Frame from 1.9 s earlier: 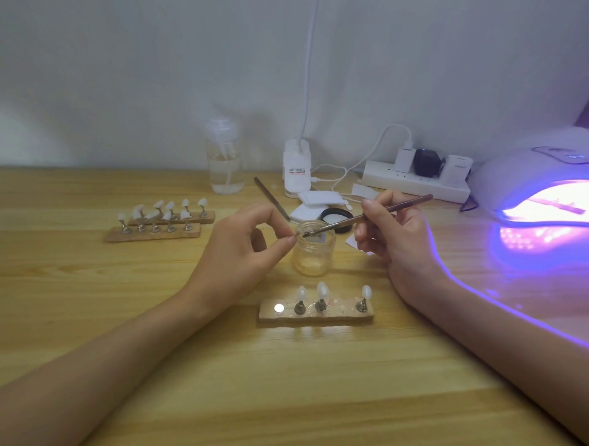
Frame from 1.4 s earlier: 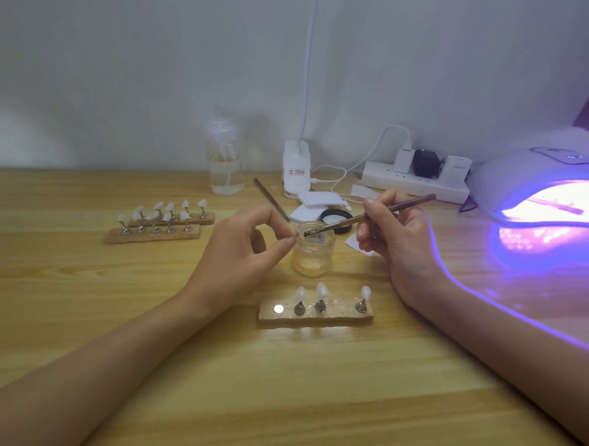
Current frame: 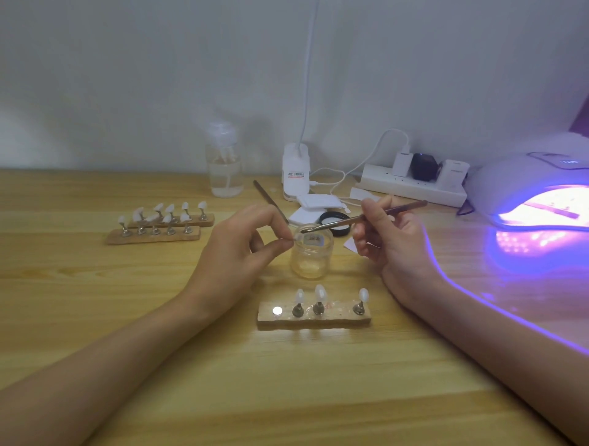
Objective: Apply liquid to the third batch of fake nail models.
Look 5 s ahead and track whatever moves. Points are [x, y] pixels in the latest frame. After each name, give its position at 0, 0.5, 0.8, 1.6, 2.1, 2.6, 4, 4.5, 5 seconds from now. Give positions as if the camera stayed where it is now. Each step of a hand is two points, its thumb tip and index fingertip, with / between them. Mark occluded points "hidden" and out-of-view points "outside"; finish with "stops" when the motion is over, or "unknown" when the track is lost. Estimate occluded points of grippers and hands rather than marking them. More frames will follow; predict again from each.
brown nail brush: [364, 217] [360, 217] [361, 217] [369, 217] [378, 216] [376, 217] [377, 207] [376, 218] [371, 216]
fake nail on metal holder: [297, 237] [297, 238] [297, 239] [299, 237] [286, 265] [277, 301] [274, 308] stops
fake nail on metal holder: [298, 303] [298, 303] [298, 303] [298, 303] [298, 303] [298, 303] [300, 320] [284, 219] [295, 234]
left hand: [293, 242]/[287, 243] [293, 243]/[287, 244] [292, 244]/[286, 246] [294, 244]/[286, 246] [288, 270]/[286, 266] [281, 305]/[284, 299] [304, 314]/[298, 314] [286, 227]/[284, 223] [291, 241]/[289, 234]
right hand: [366, 198]/[373, 216] [362, 196]/[369, 217] [360, 196]/[369, 216] [364, 198]/[373, 215] [376, 197]/[384, 216] [373, 198]/[383, 216] [371, 188]/[380, 207] [375, 199]/[382, 217] [371, 200]/[380, 216]

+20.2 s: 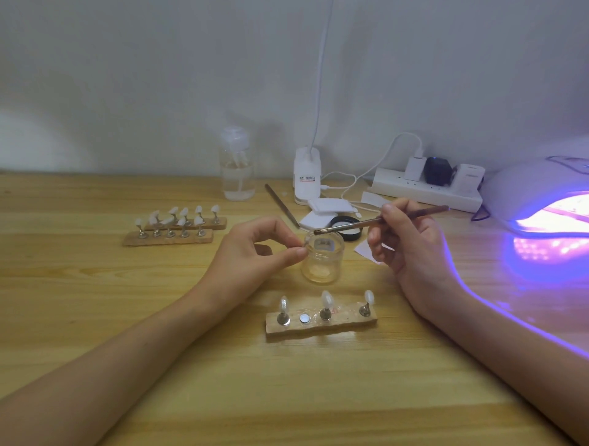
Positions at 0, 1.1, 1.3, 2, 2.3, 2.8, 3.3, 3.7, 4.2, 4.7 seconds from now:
brown nail brush: [381, 220] [428, 224] [424, 220] [414, 220] [418, 218] [414, 216] [358, 221] [377, 210] [384, 221] [380, 219]
fake nail on metal holder: [309, 245] [308, 244] [296, 227] [304, 310] [299, 312] stops
fake nail on metal holder: [326, 306] [326, 306] [326, 306] [326, 306] [326, 306] [321, 311] [326, 317] [296, 229] [300, 233] [306, 238]
left hand: [307, 252]/[297, 252] [305, 252]/[297, 251] [295, 234]/[292, 231] [308, 314]/[307, 312] [314, 326]/[315, 305] [325, 321]/[324, 305] [331, 322]/[323, 319] [306, 241]/[302, 232] [297, 240]/[298, 236] [304, 245]/[301, 241]
right hand: [379, 203]/[383, 220] [420, 219]/[421, 221] [421, 216]/[424, 216] [408, 215]/[411, 219] [416, 212]/[416, 214] [417, 202]/[423, 212] [344, 208]/[359, 220] [373, 192]/[384, 207] [388, 203]/[395, 218] [384, 205]/[390, 217]

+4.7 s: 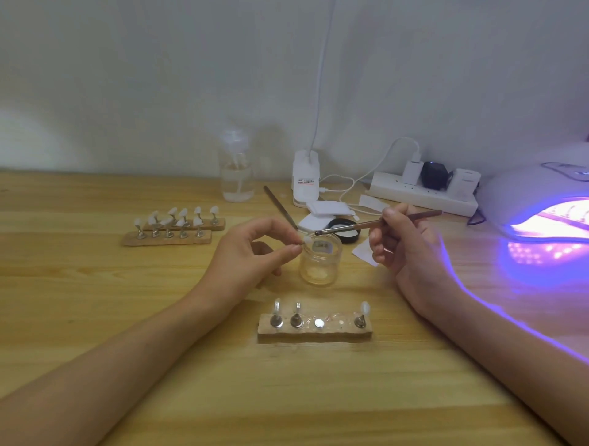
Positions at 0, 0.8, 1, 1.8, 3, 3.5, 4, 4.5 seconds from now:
left hand: [303, 248]/[300, 244] [302, 249]/[297, 249] [301, 250]/[296, 250] [301, 250]/[296, 248] [311, 258]/[298, 254] stops

